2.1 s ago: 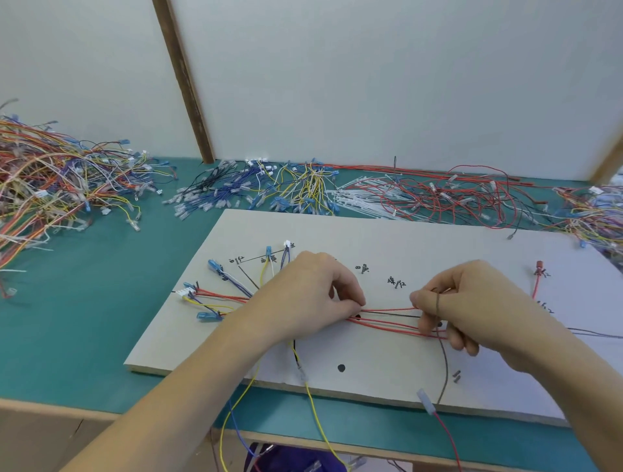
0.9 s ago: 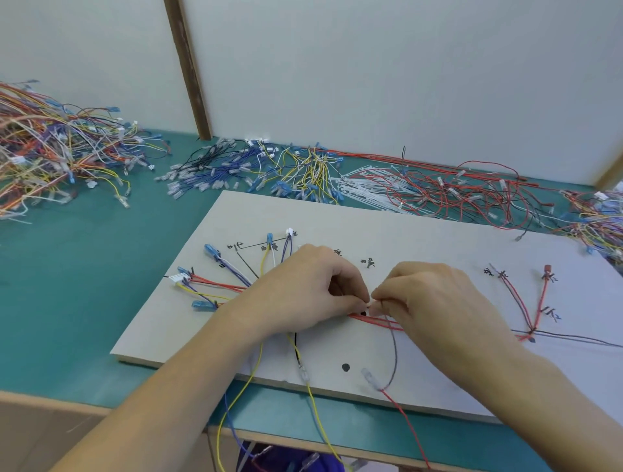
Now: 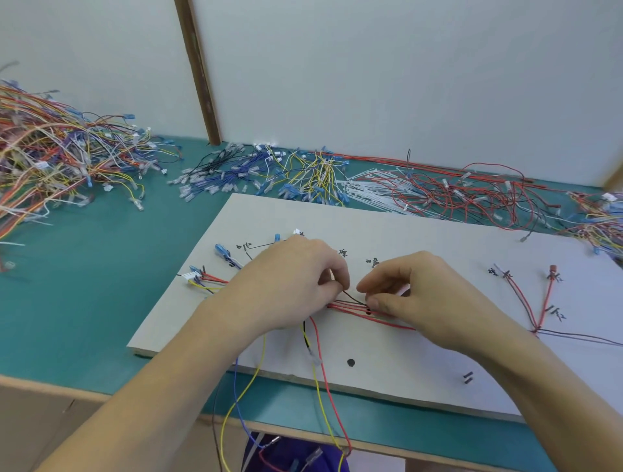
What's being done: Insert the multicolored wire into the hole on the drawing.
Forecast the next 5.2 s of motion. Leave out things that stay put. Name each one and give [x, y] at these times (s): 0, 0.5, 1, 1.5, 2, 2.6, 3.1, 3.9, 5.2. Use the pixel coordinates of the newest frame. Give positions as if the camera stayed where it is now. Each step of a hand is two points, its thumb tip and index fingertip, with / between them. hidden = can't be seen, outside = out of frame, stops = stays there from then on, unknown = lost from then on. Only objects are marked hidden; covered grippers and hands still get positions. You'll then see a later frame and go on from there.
red and brown wire: [350, 297] [352, 283] [348, 239] [340, 239] [339, 245] [348, 244] [342, 252] [335, 256] [347, 273]
left hand: [338, 278]/[348, 286] [343, 267]/[348, 271] [339, 240]/[343, 250] [327, 238]/[334, 244] [327, 247]/[333, 254] [345, 244]/[344, 243] [332, 243]/[341, 247] [327, 249]/[341, 249] [332, 248]/[346, 255]
right hand: [372, 300]/[359, 292] [347, 307]/[354, 295] [371, 211]/[365, 217] [369, 219]/[363, 231] [367, 304]/[363, 300] [357, 293]/[366, 270] [368, 249]/[373, 254] [349, 275]/[330, 265] [405, 351]/[364, 349]

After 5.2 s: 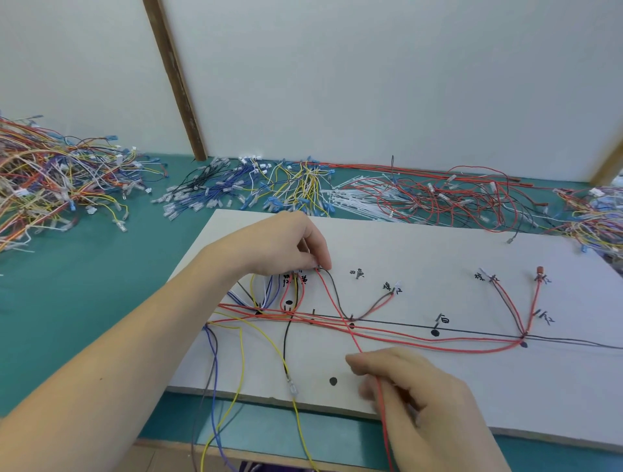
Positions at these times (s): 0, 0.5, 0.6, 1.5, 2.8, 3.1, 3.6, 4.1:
red and brown wire: [328, 287] [343, 310] [352, 324] [365, 328] [325, 297] [325, 294] stops
left hand: [314, 261]/[329, 268] [343, 288]/[348, 291] [354, 303]/[356, 303] [364, 319]/[369, 321] [525, 324]/[532, 332] [529, 330]/[541, 334] [527, 331]/[544, 331] [530, 330]/[544, 329]
right hand: [388, 366]/[343, 369] [391, 375]/[371, 374] [391, 374]/[372, 372] [496, 363]/[505, 379] [558, 339]/[589, 354] [552, 338]/[581, 350] [549, 310]/[542, 305] [548, 310]/[539, 307]

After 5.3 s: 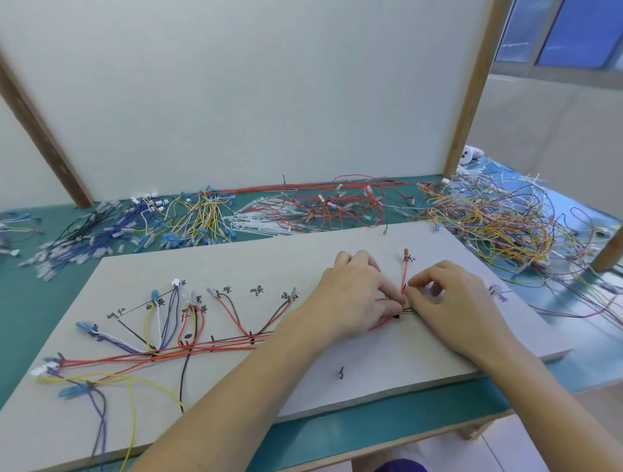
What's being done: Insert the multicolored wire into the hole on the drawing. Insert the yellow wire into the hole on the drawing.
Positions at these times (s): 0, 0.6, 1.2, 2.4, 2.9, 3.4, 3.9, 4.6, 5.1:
blue, red and white wire: [103, 426] [103, 426] [103, 426] [103, 426] [103, 426] [103, 426] [58, 388] [46, 391] [60, 433]
yellow wire: [165, 391] [165, 391] [169, 412] [121, 415] [66, 468] outside stops
yellow wire: [133, 430] [133, 430] [133, 435] outside outside outside stops
left hand: [402, 300]/[407, 294] [98, 311]/[115, 294] [127, 460]/[125, 438] outside/[19, 443] unknown
right hand: [410, 291]/[410, 293] [402, 284]/[395, 273] [163, 433]/[172, 396] outside/[148, 408] unknown

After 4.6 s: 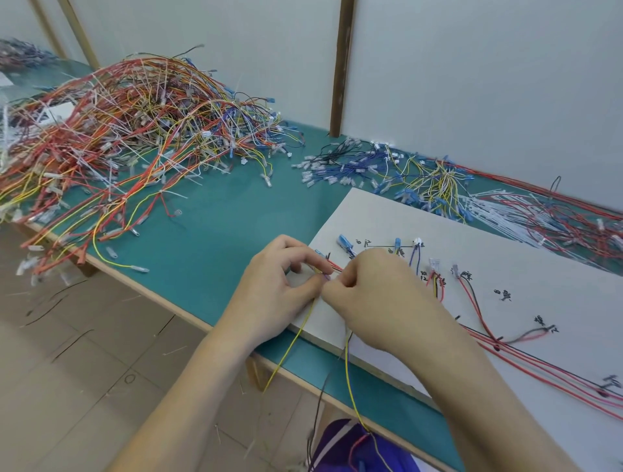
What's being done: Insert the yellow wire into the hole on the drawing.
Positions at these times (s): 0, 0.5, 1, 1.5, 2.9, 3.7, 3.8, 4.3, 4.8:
blue, red and white wire: [326, 279] [338, 320] [374, 366] [462, 374] [513, 305] [417, 244] [416, 244] [415, 252] [408, 240]
left hand: [327, 275]/[334, 270] [326, 276]/[332, 273] [325, 277]/[333, 267] [315, 265]/[326, 260] [397, 292]/[406, 292] [396, 293]/[411, 283] [396, 293]/[411, 283] [395, 280]/[405, 268] [397, 236]/[405, 231]
right hand: [334, 282]/[349, 300] [318, 328]/[326, 372] [334, 412]/[328, 416] [487, 418]/[459, 381] [512, 297]/[527, 313] [411, 225]/[419, 234] [407, 225]/[414, 233] [405, 239]/[399, 242] [419, 222]/[410, 242]

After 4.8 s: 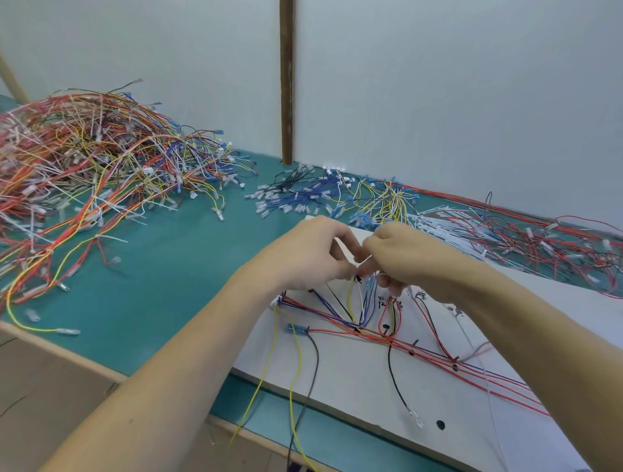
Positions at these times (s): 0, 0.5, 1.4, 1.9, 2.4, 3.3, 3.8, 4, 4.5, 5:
blue, red and white wire: [360, 271] [342, 275] [322, 274] [325, 280] [329, 298] [339, 320] [367, 328] [369, 330] [370, 329] [365, 326]
left hand: [352, 265]/[359, 259] [348, 270]/[347, 257] [316, 266]/[333, 266] [316, 272]/[331, 270] [319, 272]/[338, 268] [384, 264]/[385, 261] stops
right hand: [371, 249]/[365, 268] [374, 290]/[362, 265] [375, 284]/[360, 266] [303, 328]/[320, 306] [374, 381]/[352, 347] unknown

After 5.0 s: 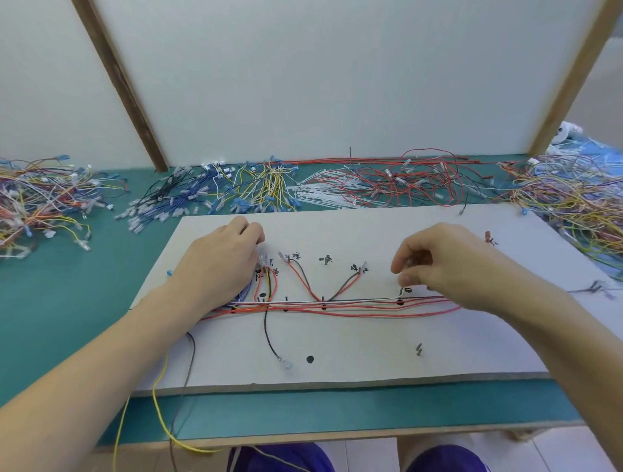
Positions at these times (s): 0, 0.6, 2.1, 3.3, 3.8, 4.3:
blue, red and white wire: [243, 303] [242, 302] [237, 302] [222, 293] [219, 289] [214, 289]
left hand: [252, 244]/[257, 237] [251, 243]/[257, 240] [252, 243]/[258, 245] [250, 251]/[259, 245] [242, 241]/[254, 236] [152, 255]/[173, 248]
right hand: [400, 282]/[397, 277] [393, 276]/[389, 278] [387, 290]/[403, 292] [391, 297]/[399, 294] [385, 283]/[397, 294] [365, 279]/[362, 274]

